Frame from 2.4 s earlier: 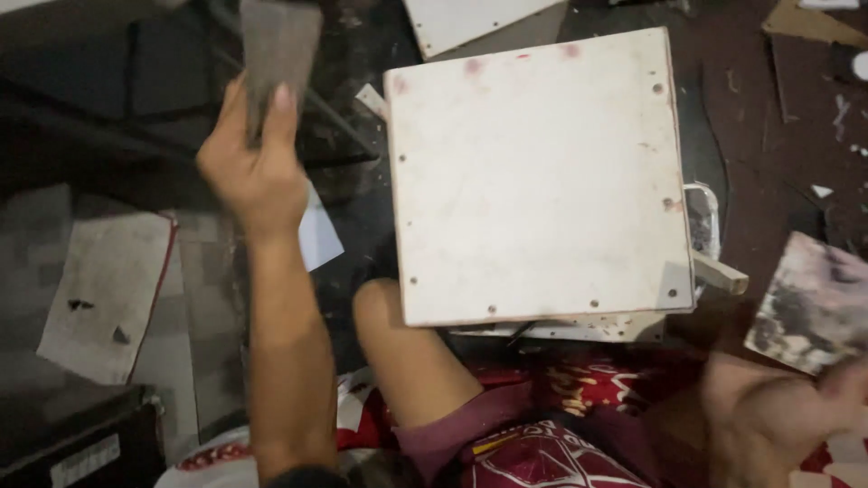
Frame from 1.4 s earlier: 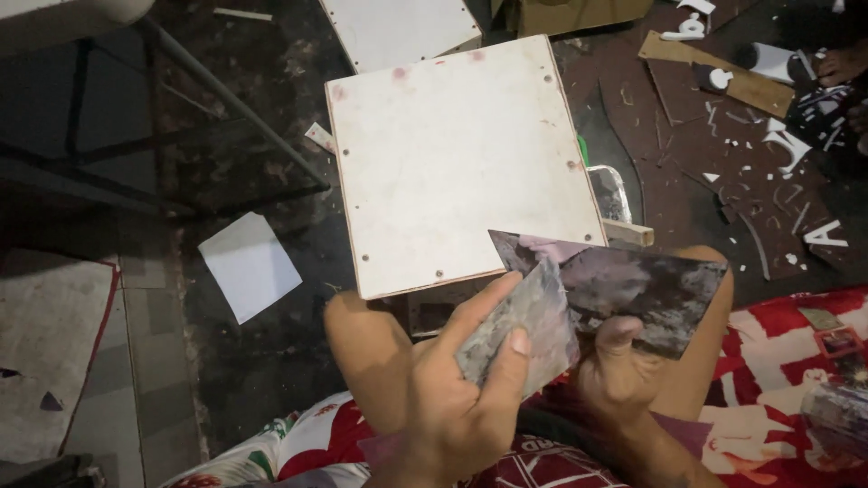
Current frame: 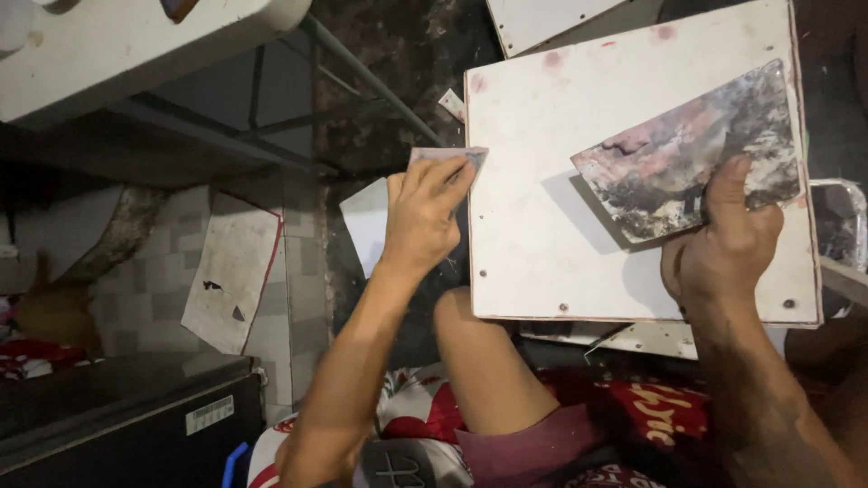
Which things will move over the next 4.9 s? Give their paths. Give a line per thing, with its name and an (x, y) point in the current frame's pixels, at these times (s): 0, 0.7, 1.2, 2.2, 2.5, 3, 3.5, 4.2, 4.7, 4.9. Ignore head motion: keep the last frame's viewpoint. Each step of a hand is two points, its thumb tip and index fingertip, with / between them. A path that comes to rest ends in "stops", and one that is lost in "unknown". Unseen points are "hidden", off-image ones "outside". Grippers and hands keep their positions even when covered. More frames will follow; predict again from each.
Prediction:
small gray putty scraper: (437, 165) (465, 149) (460, 152) (467, 157) (459, 188) (521, 384) (588, 432) (503, 420) (501, 375) (460, 279)
large putty-stained metal scraper: (694, 156) (689, 151) (690, 155) (682, 159) (672, 167) (664, 307) (841, 461) (760, 405) (762, 299) (742, 206)
left hand: (439, 201)/(471, 169) (434, 178)/(482, 151) (425, 155)/(476, 146) (427, 166)/(474, 155) (418, 191)/(468, 173) (513, 410)/(521, 378) (529, 467)/(593, 443) outside/(577, 466) (494, 452)/(554, 410) (421, 311)/(475, 278)
right hand: (740, 159)/(750, 226) (734, 158)/(747, 230) (734, 159)/(748, 228) (725, 162)/(730, 215) (723, 159)/(714, 196) (717, 300)/(713, 254) outside (786, 366)/(850, 487) (798, 305)/(802, 266) (792, 191)/(778, 167)

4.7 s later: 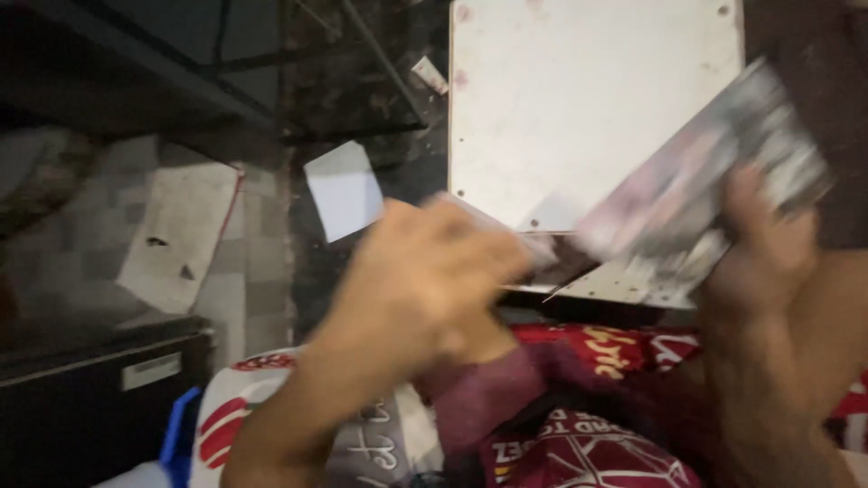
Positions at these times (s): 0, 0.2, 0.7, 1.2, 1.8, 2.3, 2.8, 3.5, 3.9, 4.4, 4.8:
small gray putty scraper: (486, 230) (448, 158) (428, 135) (458, 129) (451, 139) (450, 118) (467, 138) (447, 160) (519, 220) (407, 127) (448, 115)
large putty-stained metal scraper: (705, 183) (692, 107) (651, 100) (647, 100) (642, 99) (639, 97) (645, 99) (649, 113) (623, 186) (630, 118) (619, 111)
left hand: (475, 306)/(534, 255) (408, 191)/(462, 155) (428, 180)/(463, 143) (418, 139)/(473, 123) (421, 170)/(470, 145) (427, 130)/(457, 121) (440, 163)/(456, 162) (425, 180)/(459, 158) (500, 251)/(530, 213) (383, 177)/(443, 148) (422, 145)/(465, 153)
right hand: (734, 178)/(737, 154) (733, 83)/(722, 74) (680, 80)/(687, 132) (675, 83)/(690, 151) (669, 86)/(673, 120) (669, 84)/(686, 139) (679, 82)/(681, 121) (678, 97)/(663, 101) (656, 172)/(654, 125) (666, 99)/(653, 79) (646, 103)/(641, 109)

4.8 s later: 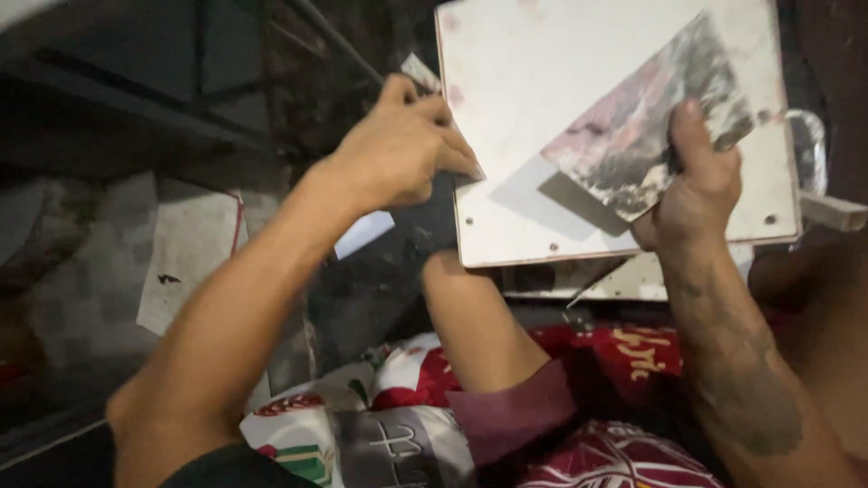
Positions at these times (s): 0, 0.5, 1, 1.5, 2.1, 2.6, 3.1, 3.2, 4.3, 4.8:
small gray putty scraper: (454, 142) (428, 138) (445, 169) (463, 201) (519, 278) (519, 392) (543, 447) (531, 434) (622, 371) (678, 432)
large putty-stained metal scraper: (651, 122) (650, 137) (648, 133) (653, 124) (642, 199) (767, 308) (603, 348) (612, 368) (786, 394) (749, 366)
left hand: (429, 178)/(478, 181) (378, 184)/(409, 193) (410, 227)/(457, 189) (422, 223)/(468, 198) (507, 303)/(547, 269) (515, 427)/(519, 379) (563, 446)/(565, 441) (533, 448)/(525, 432) (582, 416)/(658, 394) (665, 430)/(663, 373)
right hand: (685, 114)/(677, 117) (692, 121)/(683, 106) (675, 128)/(662, 115) (681, 124)/(660, 119) (682, 197)/(677, 162) (837, 315)/(807, 253) (616, 371)/(603, 367) (612, 394)/(625, 413) (837, 387)/(807, 334) (773, 410)/(781, 367)

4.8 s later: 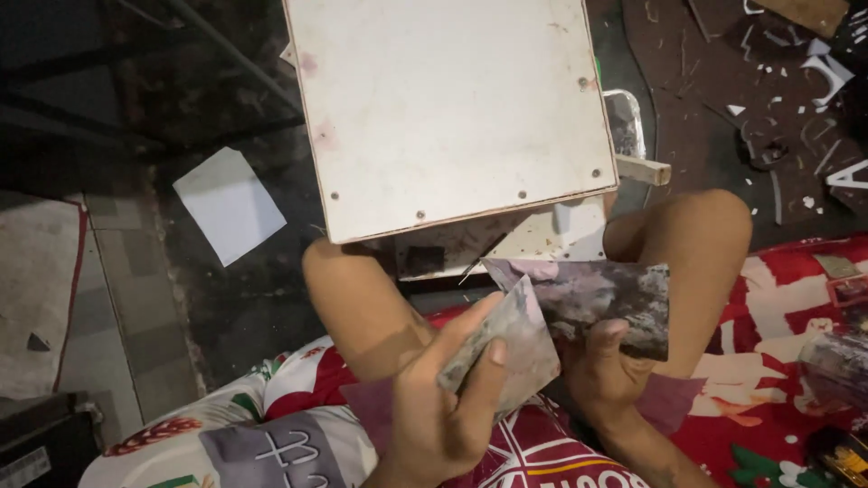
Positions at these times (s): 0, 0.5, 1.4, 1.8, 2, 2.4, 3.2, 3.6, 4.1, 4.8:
small gray putty scraper: (509, 350) (365, 315) (294, 201) (326, 185) (321, 192) (303, 178) (271, 148) (293, 180) (406, 176) (153, 235)
large putty-stained metal scraper: (590, 301) (529, 279) (510, 103) (505, 107) (503, 106) (503, 108) (507, 96) (504, 96) (490, 151) (502, 65)
left hand: (496, 348)/(498, 301) (370, 322)/(370, 272) (309, 251)/(339, 209) (290, 215)/(339, 180) (293, 232)/(340, 200) (287, 227)/(336, 184) (276, 215)/(324, 185) (269, 206)/(296, 168) (400, 218)/(398, 160) (106, 264)/(81, 255)
right hand: (608, 334)/(613, 298) (567, 304)/(545, 290) (541, 76)/(556, 89) (533, 83)/(551, 121) (534, 80)/(550, 95) (531, 79)/(549, 115) (526, 65)/(547, 139) (527, 71)/(551, 130) (516, 126)/(529, 189) (545, 34)/(545, 70)

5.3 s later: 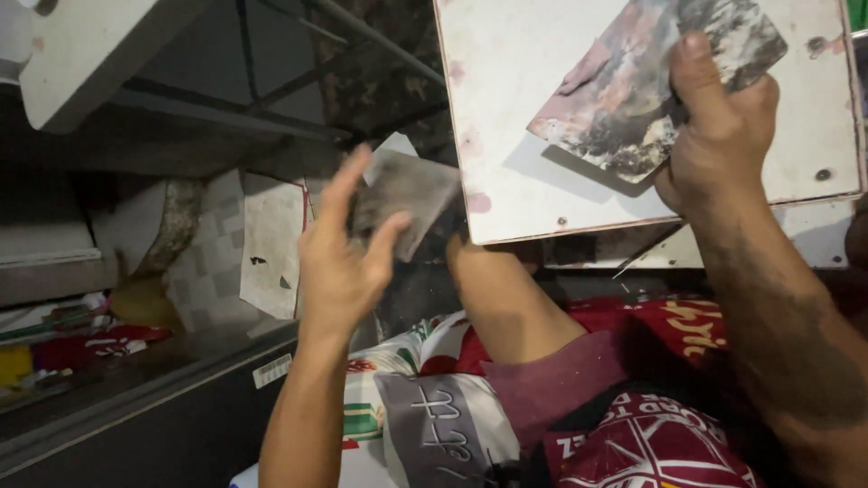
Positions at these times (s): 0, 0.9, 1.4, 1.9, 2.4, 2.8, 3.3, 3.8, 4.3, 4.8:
small gray putty scraper: (403, 201) (498, 178) (486, 141) (392, 298) (467, 307) (556, 373) (466, 189) (476, 243) (403, 285) (489, 332)
large putty-stained metal scraper: (651, 81) (660, 92) (673, 88) (680, 109) (607, 276) (742, 166) (660, 107) (655, 115) (720, 230) (622, 281)
left hand: (404, 217)/(378, 170) (473, 172)/(463, 177) (451, 146)/(457, 142) (392, 331)/(406, 330) (456, 328)/(428, 301) (476, 394)/(524, 368) (439, 235)/(475, 194) (440, 284)/(486, 239) (402, 306)/(391, 265) (482, 358)/(479, 306)
right hand: (694, 42)/(720, 74) (720, 31)/(712, 19) (729, 36)/(711, 30) (733, 71)/(685, 48) (643, 250)/(657, 296) (780, 194)/(798, 143) (691, 71)/(707, 133) (694, 74)/(691, 69) (763, 214)/(773, 160) (656, 267)/(666, 299)

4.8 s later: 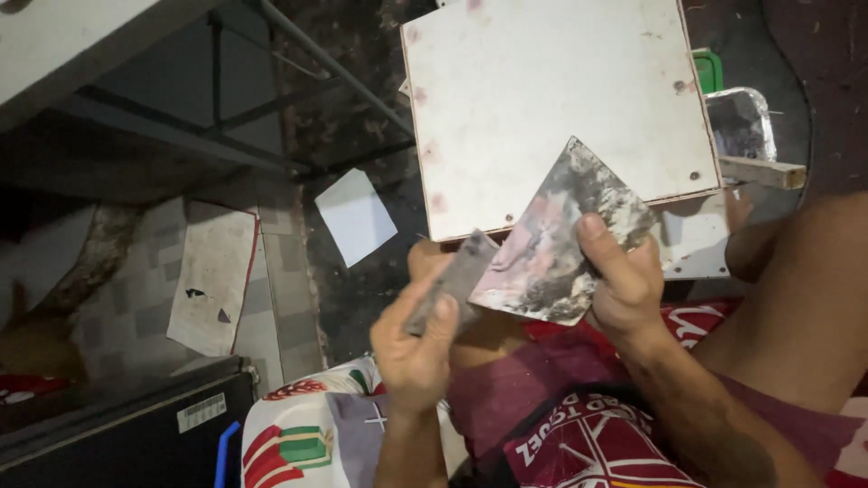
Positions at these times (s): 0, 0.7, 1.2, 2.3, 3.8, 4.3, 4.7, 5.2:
small gray putty scraper: (454, 282) (451, 262) (430, 198) (391, 219) (553, 325) (623, 312) (543, 282) (594, 337)
large putty-stained metal scraper: (563, 237) (615, 172) (596, 117) (597, 110) (641, 343) (699, 311) (716, 302) (681, 331)
left hand: (448, 302)/(445, 262) (461, 306)/(486, 274) (401, 234)/(437, 196) (387, 243)/(407, 208) (523, 327)/(518, 296) (589, 358)/(640, 331) (533, 329)/(545, 287) (582, 327)/(585, 291)
right hand: (587, 221)/(597, 251) (649, 162)/(675, 143) (616, 88)/(632, 104) (626, 92)/(620, 88) (646, 347)/(650, 364) (722, 299)/(705, 268) (744, 315)/(746, 296) (690, 346)/(688, 329)

